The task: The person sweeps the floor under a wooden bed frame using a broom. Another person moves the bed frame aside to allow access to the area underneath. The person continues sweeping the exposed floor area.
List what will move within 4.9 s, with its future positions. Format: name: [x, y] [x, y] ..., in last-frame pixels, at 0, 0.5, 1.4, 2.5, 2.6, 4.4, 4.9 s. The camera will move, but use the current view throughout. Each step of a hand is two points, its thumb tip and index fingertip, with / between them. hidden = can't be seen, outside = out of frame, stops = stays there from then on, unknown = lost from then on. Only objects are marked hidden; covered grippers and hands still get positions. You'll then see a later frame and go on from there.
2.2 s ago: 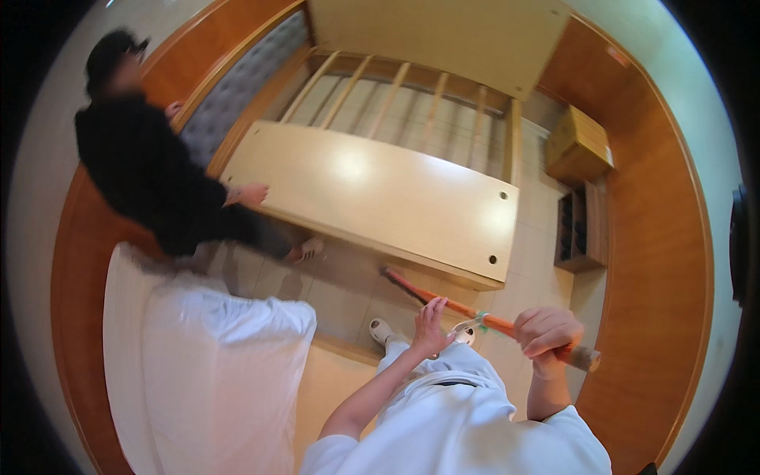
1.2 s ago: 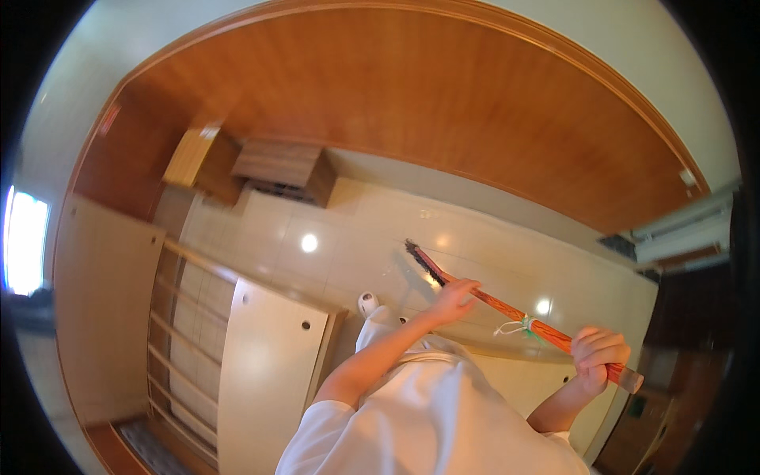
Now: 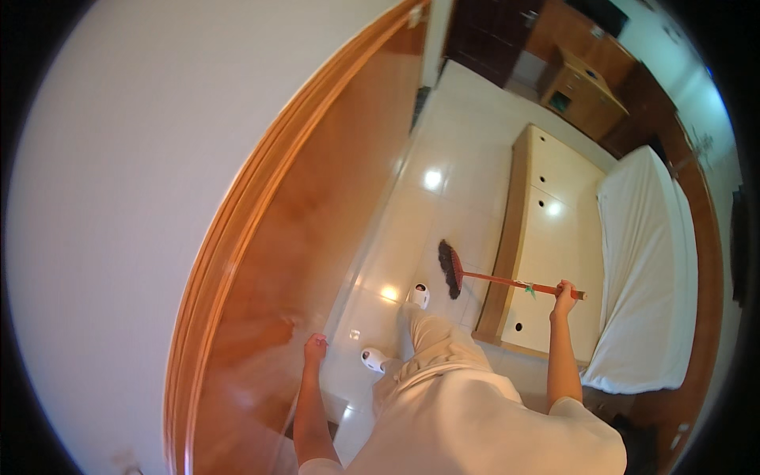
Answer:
broom with orange handle and dark bristles: [494, 279] [524, 261] [568, 205] [526, 230] [528, 226] [529, 223] [527, 229]
left hand: [326, 343]/[326, 342] [360, 287]/[362, 289] [530, 198]/[535, 199] [524, 223]/[525, 224] [529, 220]/[529, 221] [532, 228]/[530, 230] [525, 230]/[525, 233]
right hand: [566, 284]/[563, 283] [566, 262]/[564, 260] [577, 139]/[578, 137] [518, 228]/[527, 231] [511, 241]/[517, 245] unknown

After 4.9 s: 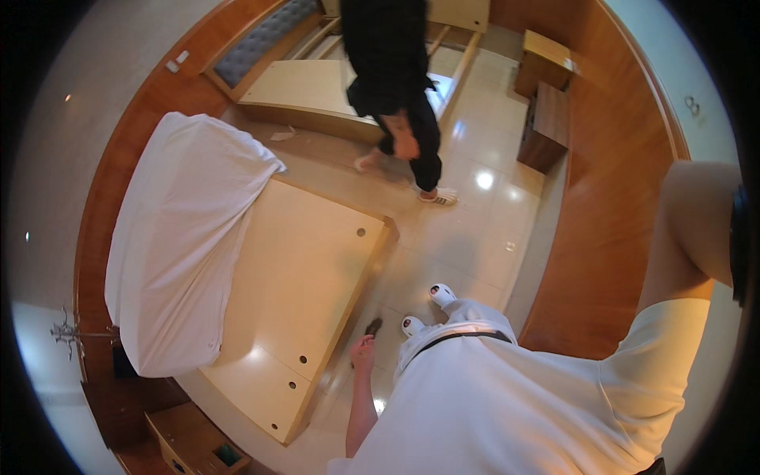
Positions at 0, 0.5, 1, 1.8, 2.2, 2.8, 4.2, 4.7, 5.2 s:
broom with orange handle and dark bristles: [367, 340] [365, 347] [426, 292] [454, 266] [429, 236] [410, 154] [282, 67] [243, 68] [219, 69]
left hand: [370, 339]/[370, 337] [397, 328]/[401, 318] [480, 323]/[491, 315] [468, 305]/[474, 290] [457, 270]/[460, 264] [438, 196]/[439, 186] [317, 73]/[314, 68] [275, 67]/[272, 64] [243, 73]/[235, 66]

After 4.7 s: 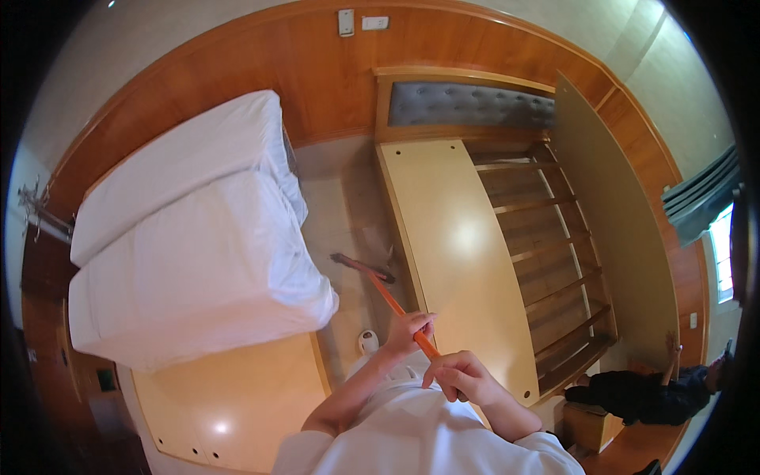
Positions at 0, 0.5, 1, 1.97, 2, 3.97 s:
broom with orange handle and dark bristles: [394, 305] [372, 189] [341, 139] [320, 104] [321, 104] [331, 216]
left hand: [434, 332]/[438, 320] [400, 222]/[403, 198] [373, 180]/[384, 162] [341, 125]/[341, 119] [341, 126]/[341, 120] [347, 217]/[344, 218]
right hand: [439, 373]/[426, 387] [408, 248]/[398, 251] [356, 150]/[346, 140] [335, 94]/[334, 94] [335, 93]/[334, 93] [326, 162]/[326, 166]

